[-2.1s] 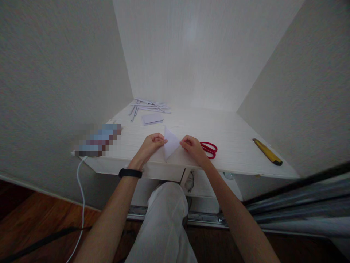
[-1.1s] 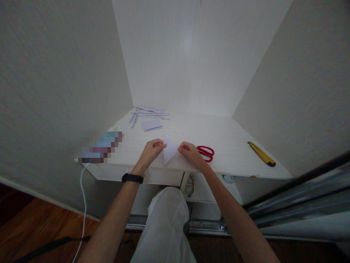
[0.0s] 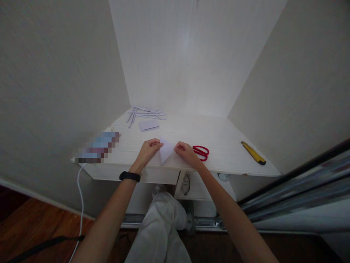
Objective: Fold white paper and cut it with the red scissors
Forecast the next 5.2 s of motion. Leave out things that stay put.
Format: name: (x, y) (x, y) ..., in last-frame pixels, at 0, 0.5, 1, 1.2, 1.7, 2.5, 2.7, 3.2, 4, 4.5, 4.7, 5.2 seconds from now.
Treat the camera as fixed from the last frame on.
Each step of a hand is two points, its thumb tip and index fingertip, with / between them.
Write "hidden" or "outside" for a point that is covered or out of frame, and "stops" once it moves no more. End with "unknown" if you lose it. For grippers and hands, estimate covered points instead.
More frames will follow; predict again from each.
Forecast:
left hand: (165, 145)/(162, 145) (166, 145)/(161, 145) (162, 142)/(161, 142) (160, 140)/(161, 141) (160, 140)/(160, 139) (163, 142)/(159, 142) (163, 142)/(159, 141) (162, 145)/(160, 142) (161, 141)/(158, 144) (159, 140)/(158, 142) (159, 140)/(158, 142) (164, 143)/(161, 145)

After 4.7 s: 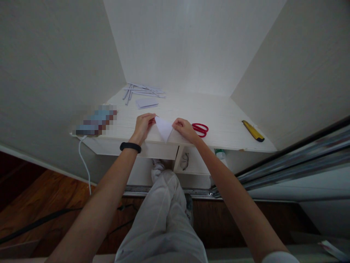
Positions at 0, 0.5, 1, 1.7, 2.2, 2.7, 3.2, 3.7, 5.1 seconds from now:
white paper folded into a triangle: (164, 127) (166, 125) (167, 122) (169, 119) (168, 121) (168, 120) (168, 119) (168, 118) (169, 116)
left hand: (157, 115)/(156, 117) (163, 118)/(160, 120) (164, 120)/(162, 122) (165, 122)/(162, 124) (165, 122)/(162, 124) (165, 123)/(162, 123) stops

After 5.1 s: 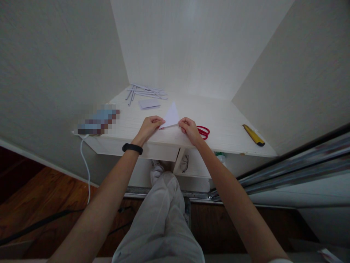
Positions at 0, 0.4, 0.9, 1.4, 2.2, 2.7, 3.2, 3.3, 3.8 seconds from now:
white paper folded into a triangle: (171, 118) (171, 118) (172, 117) (173, 116) (172, 124) (169, 128) stops
left hand: (166, 122)/(164, 123) (166, 122)/(164, 122) (166, 122)/(165, 121) (165, 122)/(164, 122) (165, 119)/(164, 119) (166, 123)/(165, 118) (165, 121)/(161, 117) (164, 121)/(161, 118) (162, 117)/(160, 118)

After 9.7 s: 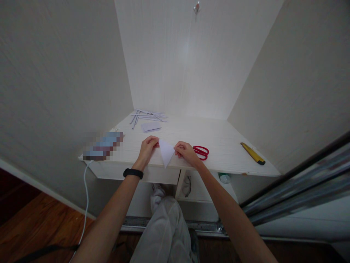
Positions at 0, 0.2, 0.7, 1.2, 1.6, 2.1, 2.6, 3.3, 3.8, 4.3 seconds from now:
white paper folded into a triangle: (166, 152) (166, 152) (167, 150) (165, 150) (167, 148) (168, 147) (169, 146) (168, 144) (173, 139) (172, 139)
left hand: (158, 137)/(159, 135) (158, 137)/(159, 135) (162, 140)/(163, 140) (162, 140)/(163, 139) (165, 143)/(165, 146) (164, 143)/(166, 142) (166, 143)/(166, 144) (164, 142)/(165, 141) (166, 143)/(166, 143) (165, 142)/(164, 145)
right hand: (173, 147)/(173, 150) (173, 147)/(173, 150) (174, 145)/(174, 149) (172, 147)/(174, 151) (174, 144)/(176, 149) (175, 144)/(175, 147) (176, 143)/(175, 144) (175, 145)/(174, 146) (179, 141)/(178, 141) unknown

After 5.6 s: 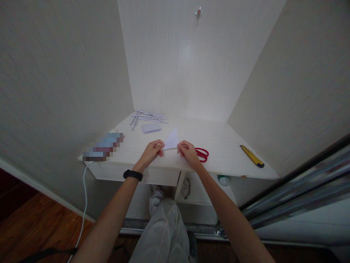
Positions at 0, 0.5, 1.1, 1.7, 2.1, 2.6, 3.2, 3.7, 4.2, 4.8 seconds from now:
white paper folded into a triangle: (172, 141) (169, 145) (171, 142) (173, 145) (168, 142) (165, 142) (167, 145) (166, 150) (169, 149) (169, 146)
left hand: (166, 145)/(165, 147) (167, 146)/(166, 148) (169, 149)/(168, 142) (168, 146)/(170, 143) (165, 142)/(167, 144) (162, 141)/(164, 141) (166, 144)/(166, 143) (159, 137)/(165, 140) (163, 147)/(163, 138) (171, 151)/(169, 144)
right hand: (176, 145)/(175, 145) (174, 148)/(173, 151) (175, 146)/(174, 146) (175, 146)/(174, 148) (173, 148)/(175, 152) (173, 150)/(177, 154) (175, 149)/(172, 144) (175, 147)/(172, 148) (178, 148)/(172, 145) (176, 144)/(175, 144)

